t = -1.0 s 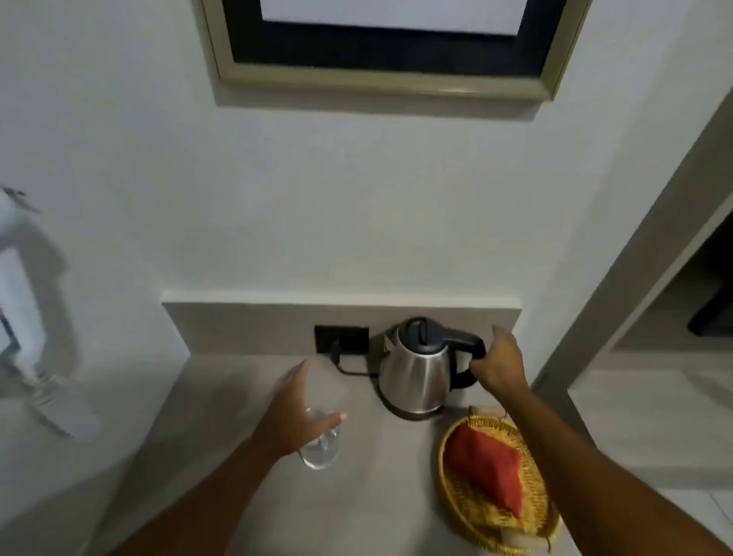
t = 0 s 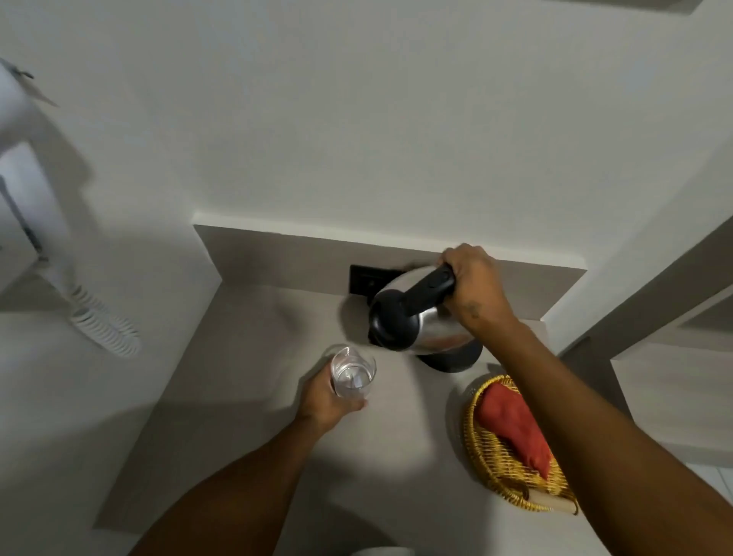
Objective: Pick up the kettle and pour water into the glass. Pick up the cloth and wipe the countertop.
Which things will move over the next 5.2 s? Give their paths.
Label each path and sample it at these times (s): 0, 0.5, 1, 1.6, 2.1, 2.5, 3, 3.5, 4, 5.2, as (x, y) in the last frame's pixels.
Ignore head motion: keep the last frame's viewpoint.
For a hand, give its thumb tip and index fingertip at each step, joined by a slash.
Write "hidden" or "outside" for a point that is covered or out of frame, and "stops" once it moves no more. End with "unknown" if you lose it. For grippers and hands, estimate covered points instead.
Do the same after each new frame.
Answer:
steel electric kettle with black handle: (421, 312) (394, 308) (394, 302) (400, 305) (414, 317) (449, 316) (460, 318) stops
clear drinking glass: (352, 373) (353, 372) (354, 372) (353, 371) (354, 370) (353, 371) (353, 371) (353, 372) (353, 372) (314, 361)
red cloth: (514, 425) (514, 425) (514, 425) (514, 425) (514, 425) (514, 425) (514, 425) (498, 412) (497, 411) (407, 436)
left hand: (368, 409)/(350, 363) (364, 411)/(348, 368) (364, 411)/(348, 367) (365, 411)/(351, 367) (364, 412)/(351, 357) (365, 415)/(353, 365) (363, 415)/(351, 370) (361, 411)/(350, 357) (359, 403)/(331, 356) (333, 385)/(316, 346)
right hand: (440, 282)/(440, 279) (373, 293)/(370, 288) (377, 280)/(370, 280) (378, 284)/(374, 278) (438, 300)/(433, 291) (503, 307)/(499, 296) (522, 325)/(517, 306) (489, 423)/(498, 396) (493, 427)/(492, 395) (380, 457)/(380, 425)

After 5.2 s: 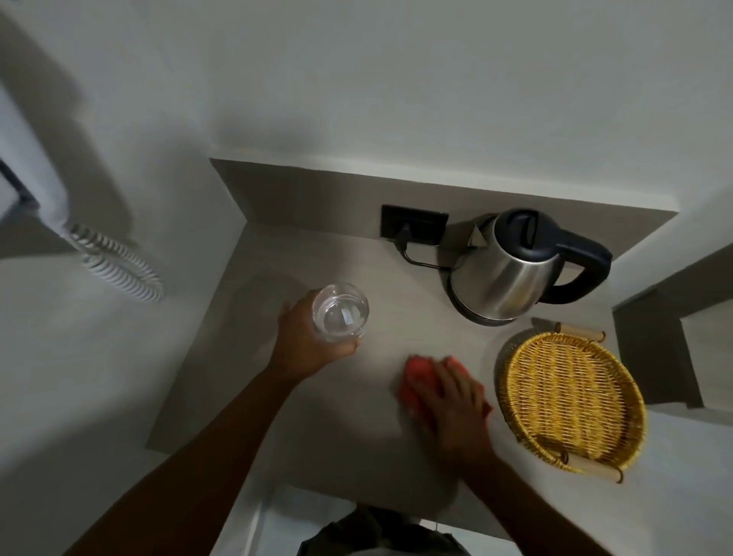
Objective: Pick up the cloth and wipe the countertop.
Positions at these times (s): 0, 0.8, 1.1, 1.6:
clear drinking glass: (340, 313) (382, 327) (383, 332) (383, 333)
red cloth: (438, 387) (447, 361) (446, 359) (539, 354)
left hand: (361, 339)/(343, 296) (402, 356)/(387, 304) (402, 362)/(384, 312) (392, 373)/(379, 327)
right hand: (409, 409)/(409, 376) (422, 378)/(429, 348) (421, 373)/(427, 345) (520, 370)/(552, 334)

